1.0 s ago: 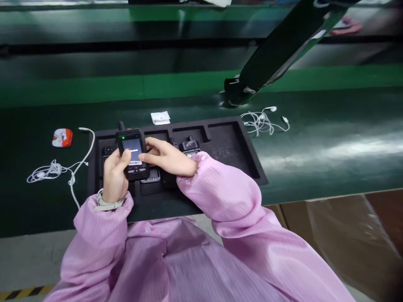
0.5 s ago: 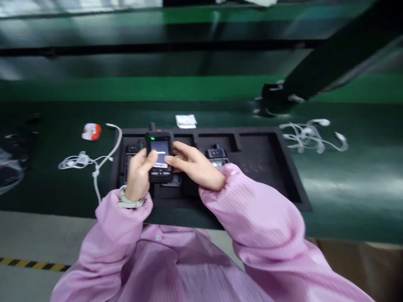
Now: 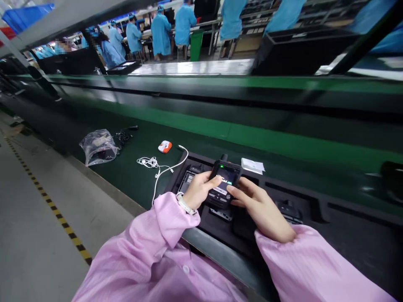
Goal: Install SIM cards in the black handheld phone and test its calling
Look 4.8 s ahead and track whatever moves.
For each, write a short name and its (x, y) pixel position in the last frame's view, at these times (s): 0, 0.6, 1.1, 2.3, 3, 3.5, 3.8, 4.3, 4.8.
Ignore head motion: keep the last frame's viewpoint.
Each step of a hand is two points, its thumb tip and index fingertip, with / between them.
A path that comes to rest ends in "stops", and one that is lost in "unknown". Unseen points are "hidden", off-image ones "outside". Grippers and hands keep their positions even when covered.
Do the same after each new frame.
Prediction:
black handheld phone with antenna: (224, 181) (224, 182) (226, 182) (230, 176) stops
left hand: (228, 176)/(225, 180) (228, 176)/(225, 181) (228, 177)/(227, 181) (239, 172)/(233, 175) (232, 173)/(235, 173) (233, 173)/(235, 175) (234, 172)/(236, 173) (235, 173)/(236, 175) (236, 173)/(234, 176)
right hand: (223, 183)/(220, 177) (223, 185)/(222, 179) (223, 186)/(223, 179) (229, 179)/(230, 180) (232, 179)/(241, 184) stops

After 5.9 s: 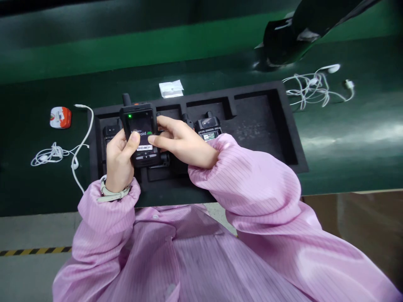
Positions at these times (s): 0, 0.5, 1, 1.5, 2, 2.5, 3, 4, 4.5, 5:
left hand: (141, 129)/(146, 131) (141, 130)/(145, 131) (140, 130)/(145, 130) (140, 130)/(146, 129) (140, 130)/(146, 128) (140, 130)/(146, 129) (141, 130)/(146, 130) (130, 126)/(142, 132) stops
right hand: (140, 140)/(157, 136) (141, 140)/(157, 136) (143, 141)/(158, 136) (145, 142)/(157, 137) (147, 140)/(155, 136) (147, 140)/(154, 136) (146, 141)/(153, 136) (147, 138)/(148, 134) stops

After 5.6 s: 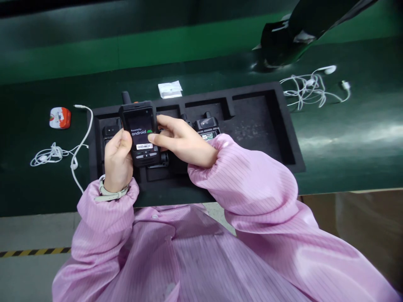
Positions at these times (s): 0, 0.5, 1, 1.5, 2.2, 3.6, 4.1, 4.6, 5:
black handheld phone with antenna: (140, 133) (140, 132) (140, 132) (140, 132) (140, 133) (139, 136) (140, 135) (143, 137) (148, 141)
left hand: (131, 127)/(141, 132) (131, 127)/(140, 133) (129, 127)/(142, 132) (129, 126)/(141, 133) (130, 126)/(140, 136) (130, 129)/(134, 143) (131, 128)/(136, 141) (133, 132)/(137, 148) (135, 138)/(143, 149)
right hand: (145, 138)/(147, 135) (145, 137)/(148, 134) (146, 138)/(148, 135) (146, 138)/(148, 134) (145, 137)/(149, 135) (139, 140)/(141, 132) (142, 140)/(141, 118) (148, 139)/(138, 121) (148, 125)/(139, 123)

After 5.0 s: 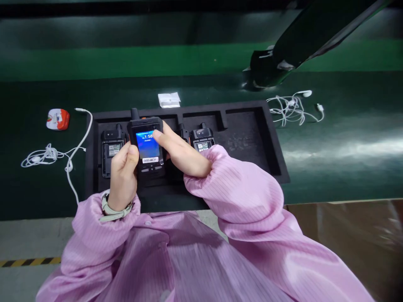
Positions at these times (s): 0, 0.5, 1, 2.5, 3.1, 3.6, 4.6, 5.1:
left hand: (135, 144)/(142, 154) (134, 142)/(144, 151) (133, 141)/(137, 158) (133, 142)/(138, 156) (135, 145)/(148, 147) (133, 144)/(147, 146) (134, 145)/(148, 149) (134, 144)/(148, 145)
right hand: (149, 132)/(140, 129) (154, 130)/(146, 129) (152, 145)/(137, 127) (149, 155)/(139, 129) (145, 148)/(143, 131) (152, 143)/(141, 134) (140, 147)/(143, 133) (150, 137)/(143, 131)

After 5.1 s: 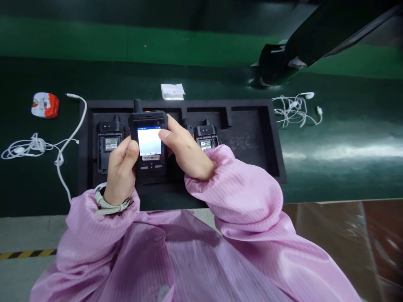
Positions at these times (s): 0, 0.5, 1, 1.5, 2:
left hand: (135, 139)/(149, 140) (135, 139)/(149, 139) (135, 137)/(146, 143) (134, 138)/(144, 146) (133, 137)/(146, 141)
right hand: (154, 131)/(144, 124) (155, 130)/(145, 129) (155, 139)/(141, 117) (155, 138)/(139, 114) (157, 138)/(141, 115)

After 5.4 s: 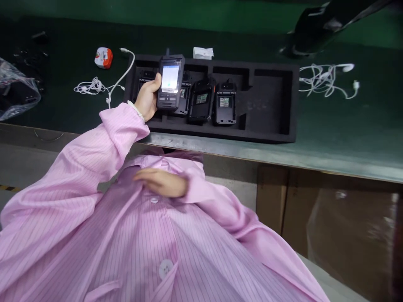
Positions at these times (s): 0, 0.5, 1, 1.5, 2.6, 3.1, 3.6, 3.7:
black handheld phone with antenna: (171, 82) (168, 74) (167, 76) (166, 76) (169, 74) (168, 77) (168, 44) (176, 36)
pale yellow folded cloth: hidden hidden hidden hidden hidden (239, 123) (207, 54) (199, 66)
left hand: (162, 64)/(176, 76) (156, 57)/(174, 64) (159, 51)/(170, 70) (158, 54)/(170, 71) (168, 57)/(175, 72) (167, 65)/(168, 77) (160, 23)/(176, 36) (168, 16)/(186, 27)
right hand: (147, 182)/(139, 181) (183, 182)/(183, 174) unknown

